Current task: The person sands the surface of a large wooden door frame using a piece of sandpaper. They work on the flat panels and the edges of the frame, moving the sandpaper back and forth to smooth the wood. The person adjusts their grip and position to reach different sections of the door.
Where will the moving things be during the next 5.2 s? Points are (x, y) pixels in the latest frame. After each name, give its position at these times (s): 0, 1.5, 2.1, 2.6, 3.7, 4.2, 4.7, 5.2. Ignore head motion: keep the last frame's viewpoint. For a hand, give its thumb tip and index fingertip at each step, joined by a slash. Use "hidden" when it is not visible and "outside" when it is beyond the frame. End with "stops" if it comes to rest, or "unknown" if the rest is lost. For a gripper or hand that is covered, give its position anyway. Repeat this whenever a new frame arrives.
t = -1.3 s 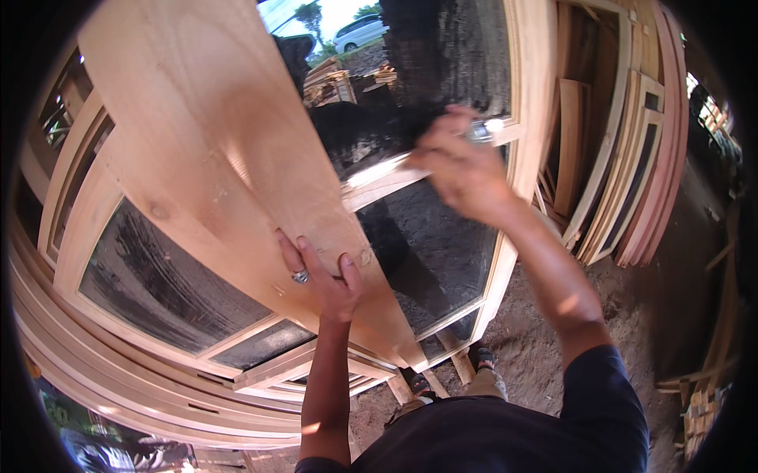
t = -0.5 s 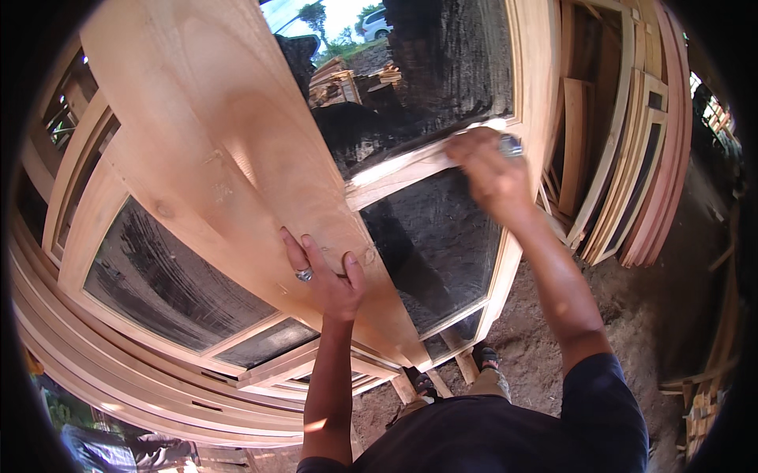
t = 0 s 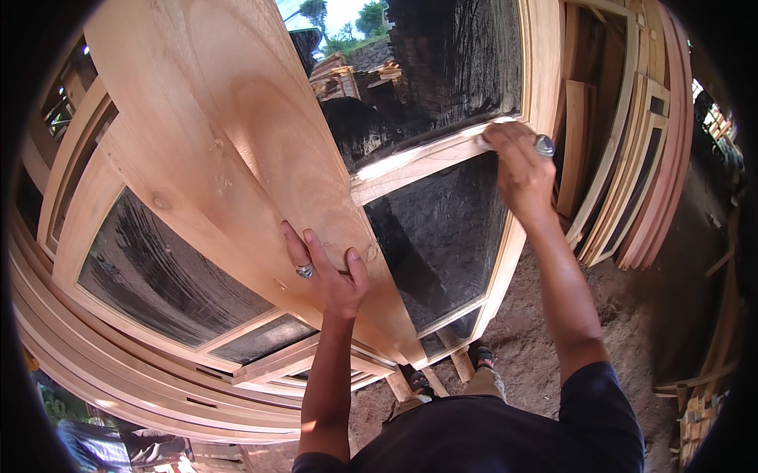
small folded piece of sandpaper: (484, 141) (457, 152) (360, 195) (445, 151) (515, 307) (516, 321) (517, 330) (489, 203)
right hand: (498, 148)/(481, 134) (462, 165)/(448, 151) (392, 197)/(378, 185) (476, 154)/(461, 147) (519, 311)/(514, 307) (522, 329)/(523, 329) (514, 329)/(515, 328) (501, 208)/(496, 196)

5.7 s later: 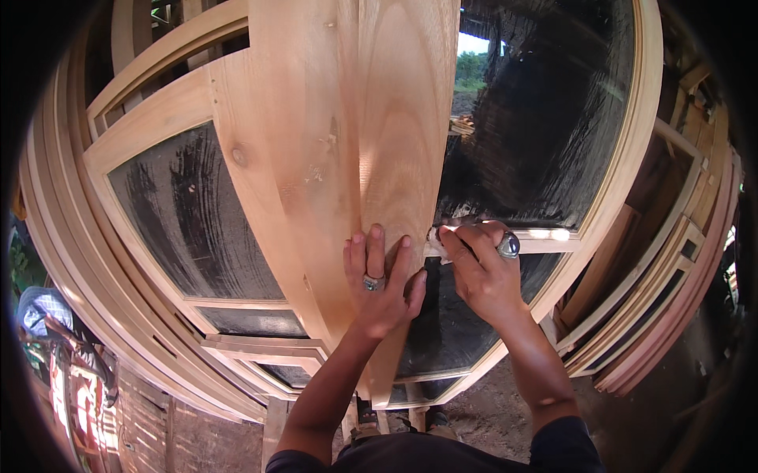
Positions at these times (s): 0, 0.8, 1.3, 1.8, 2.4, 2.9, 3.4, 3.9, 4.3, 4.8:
small folded piece of sandpaper: (437, 242) (469, 246) (454, 246) (490, 241) (458, 245) (436, 239) (430, 242) (582, 289) (529, 358) (501, 367)
left hand: (418, 269)/(405, 237) (418, 273)/(408, 240) (416, 273)/(403, 241) (419, 273)/(405, 241) (415, 273)/(402, 242) (415, 273)/(401, 242) (407, 273)/(392, 240) (438, 285)/(440, 246) (525, 296)/(546, 259) (507, 323)/(538, 291)
right hand: (456, 254)/(449, 232) (477, 257)/(466, 235) (474, 253)/(462, 235) (490, 252)/(480, 233) (477, 252)/(461, 238) (462, 250)/(447, 232) (459, 253)/(448, 238) (585, 293)/(582, 285) (530, 361)/(529, 355) (501, 372)/(501, 365)

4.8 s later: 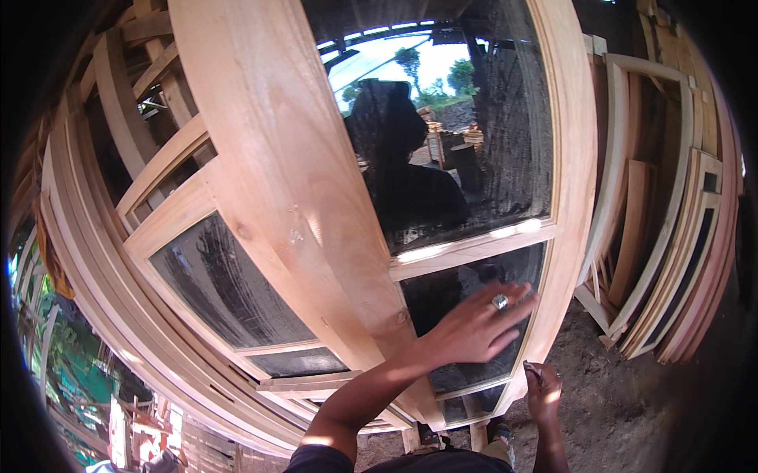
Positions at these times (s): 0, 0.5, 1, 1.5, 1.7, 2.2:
small folded piece of sandpaper: (531, 368) (509, 370) (566, 255) (564, 185) (566, 183) (559, 90)
left hand: (511, 324)/(532, 286) (460, 303)/(467, 266) (410, 288)/(397, 259) (412, 291)/(402, 264) stops
right hand: (532, 373)/(530, 366) (503, 374)/(506, 365) (558, 255)/(567, 265) (560, 184)/(571, 193) (561, 182)/(572, 192) (556, 92)/(570, 102)

